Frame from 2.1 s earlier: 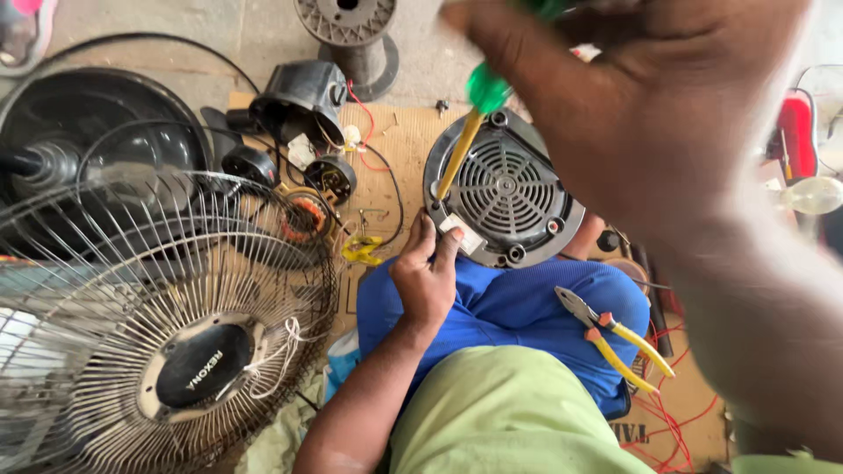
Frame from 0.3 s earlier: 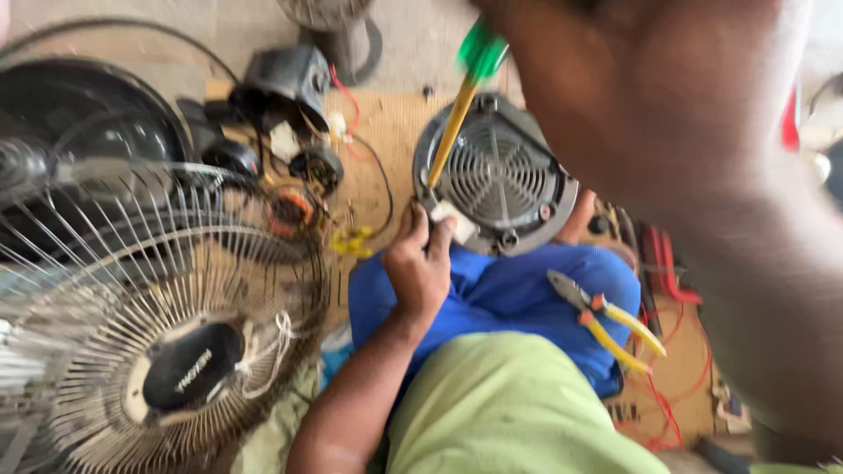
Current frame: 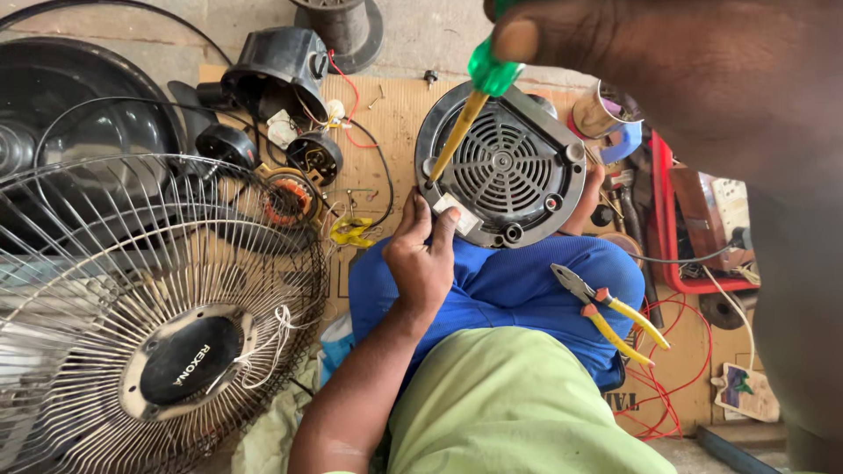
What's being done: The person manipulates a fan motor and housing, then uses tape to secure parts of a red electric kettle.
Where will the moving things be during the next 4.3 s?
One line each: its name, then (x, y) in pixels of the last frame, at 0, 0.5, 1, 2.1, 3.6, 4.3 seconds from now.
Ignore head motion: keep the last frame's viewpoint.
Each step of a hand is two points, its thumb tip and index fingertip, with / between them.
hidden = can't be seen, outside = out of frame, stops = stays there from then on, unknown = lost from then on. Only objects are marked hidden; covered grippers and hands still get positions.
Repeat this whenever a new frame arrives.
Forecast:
green-handled screwdriver: (487, 76) (492, 72) (497, 68) (558, 24) (557, 336) (557, 336)
red appliance body with black vented base: (501, 165) (499, 168) (498, 164) (490, 163) (481, 174) (485, 171)
roll of brown packing tape: (616, 253) (616, 253) (616, 253) (616, 253) (616, 253) (591, 280)
left hand: (453, 212)/(422, 195) (454, 213)/(421, 196) (453, 206)/(425, 189) (491, 249)/(455, 186) (442, 241)/(431, 216) (439, 242)/(404, 196)

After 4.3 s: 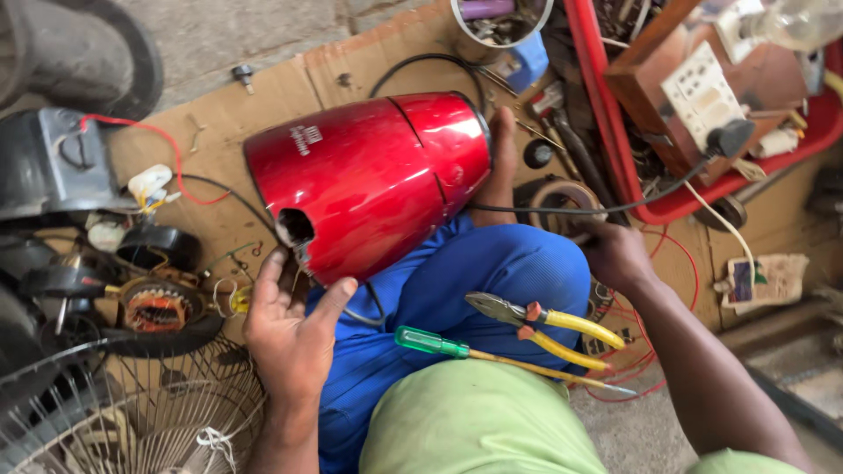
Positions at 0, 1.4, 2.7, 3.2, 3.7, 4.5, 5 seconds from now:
red appliance body with black vented base: (366, 178) (381, 190) stops
roll of brown packing tape: (560, 211) (446, 307) (450, 314) (449, 318) (442, 315) (420, 320) (415, 321)
left hand: (348, 283)/(291, 241) (468, 391)/(388, 280) (480, 384)/(396, 282) (472, 363)/(398, 305) (473, 371)/(397, 279) (454, 363)/(372, 295) (447, 356)/(369, 305)
right hand: (560, 238)/(567, 221) (493, 333)/(470, 309) (505, 327)/(484, 316) (501, 329)/(478, 316) (492, 326)/(457, 300) (468, 333)/(431, 295) (449, 343)/(423, 301)

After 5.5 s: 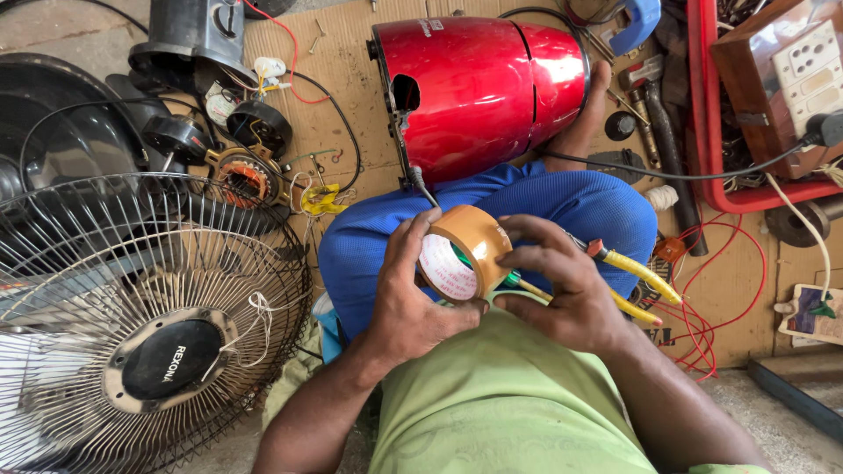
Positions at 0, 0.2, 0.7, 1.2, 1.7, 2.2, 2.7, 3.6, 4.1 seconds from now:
roll of brown packing tape: (464, 254) (461, 265) (465, 274) (465, 281) (459, 282) (457, 287) (458, 284) stops
left hand: (480, 306)/(433, 212) (477, 318)/(433, 222) (478, 327)/(435, 231) (472, 341)/(433, 241) (473, 338)/(428, 239) (467, 346)/(428, 245) (469, 344)/(429, 242) (473, 325)/(444, 237) (467, 324)/(428, 230)
right hand: (498, 304)/(498, 261) (492, 310)/(490, 271) (489, 318)/(499, 288) (503, 313)/(504, 249) (507, 294)/(498, 262) (502, 311)/(492, 294) (482, 317)/(471, 293) (493, 269)/(478, 252) (497, 278)/(484, 263)

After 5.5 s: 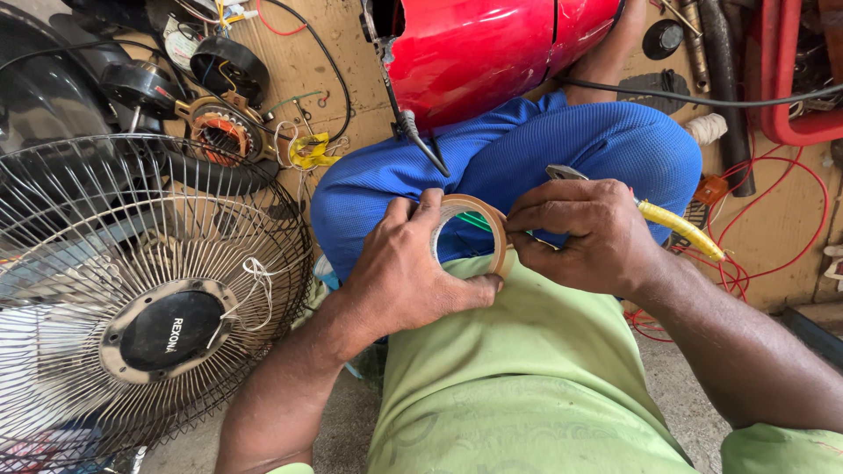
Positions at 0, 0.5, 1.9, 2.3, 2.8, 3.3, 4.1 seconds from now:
roll of brown packing tape: (468, 238) (472, 238) (494, 239) (495, 244) (489, 240) (488, 245) (479, 250)
left hand: (490, 290)/(433, 189) (498, 293)/(432, 185) (486, 288)/(478, 244) (497, 296)/(492, 260) (500, 294)/(491, 261) (489, 273)/(470, 231) (470, 240)/(467, 203)
right hand: (521, 243)/(515, 227) (520, 241)/(521, 231) (540, 255)/(518, 254) (547, 255)/(523, 251) (541, 251)/(519, 246) (535, 247)/(511, 243) (520, 252)/(502, 250)

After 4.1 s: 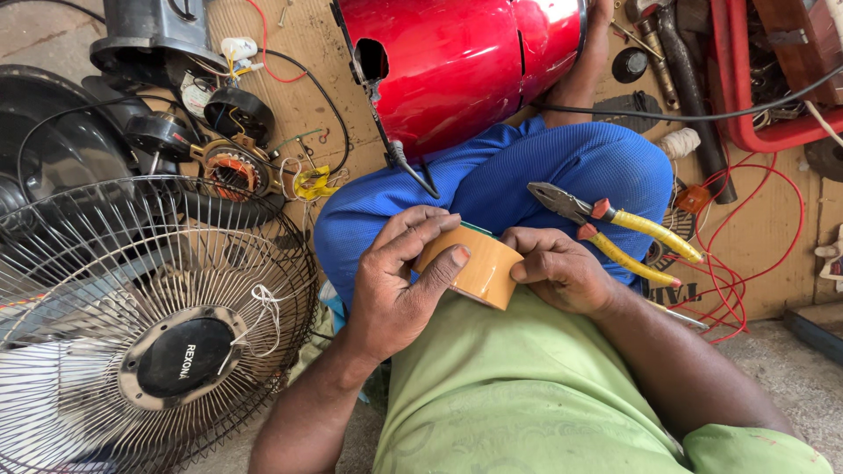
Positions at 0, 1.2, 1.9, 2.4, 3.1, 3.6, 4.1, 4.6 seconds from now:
roll of brown packing tape: (473, 266) (471, 267) (470, 282) (455, 271) (456, 282) (456, 280) (459, 284) (463, 286)
left hand: (462, 256)/(458, 221) (478, 265)/(468, 227) (451, 244)/(458, 247) (407, 228)/(428, 241) (420, 239)/(435, 250) (424, 238)/(437, 247) (436, 245)/(444, 251) (445, 248)/(450, 253)
right hand: (513, 266)/(496, 266) (514, 270)/(479, 251) (510, 275)/(474, 264) (498, 272)/(465, 255) (501, 287)/(475, 275) (491, 281)/(466, 271) (496, 282)/(461, 272) (493, 276)/(474, 266)

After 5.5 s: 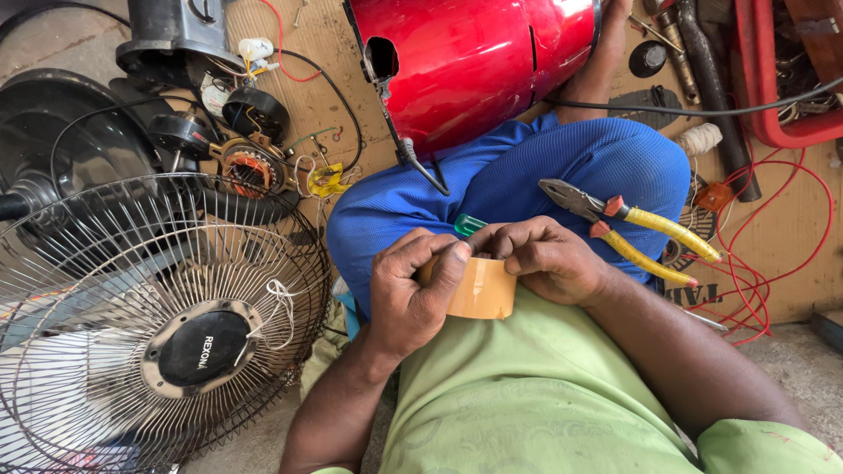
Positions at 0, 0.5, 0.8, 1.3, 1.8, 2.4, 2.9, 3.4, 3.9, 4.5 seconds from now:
roll of brown packing tape: (472, 286) (469, 280) (465, 278) (467, 280) (467, 281) (472, 286) (479, 288) (474, 230) (467, 225) (467, 221)
left hand: (462, 250)/(465, 251) (454, 241)/(459, 246) (450, 240)/(455, 244) (452, 242)/(457, 247) (452, 244)/(458, 251) (456, 247)/(462, 256) (462, 251)/(467, 259) (431, 225)/(430, 211) (446, 236)/(442, 222) (437, 239)/(423, 246)
right hand: (504, 262)/(491, 267) (497, 259)/(483, 266) (506, 262)/(467, 259) (496, 255)/(469, 255) (491, 256)/(471, 261) (501, 261)/(479, 264) (495, 265)/(484, 270) (492, 262)/(477, 237) (475, 269)/(463, 243) (460, 272)/(443, 245)

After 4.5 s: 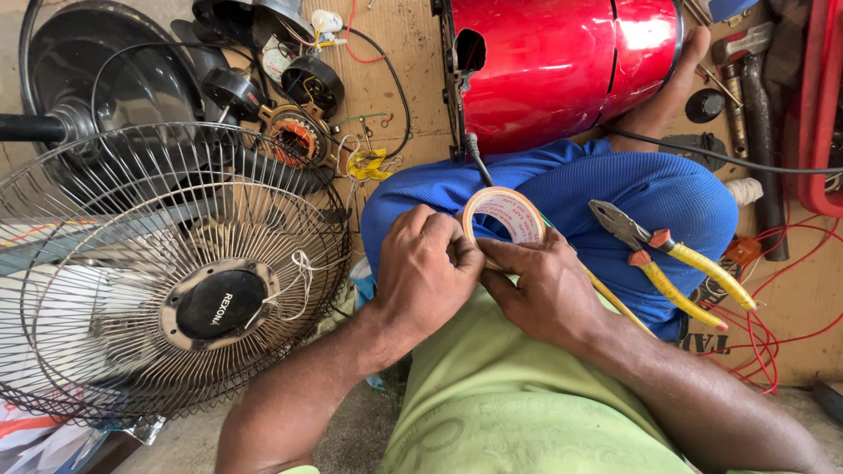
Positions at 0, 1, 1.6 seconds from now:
left hand: (468, 241)/(455, 245) (471, 243)/(469, 224) (465, 235)/(456, 233)
right hand: (484, 278)/(473, 248) (501, 272)/(497, 236) (497, 269)/(490, 232)

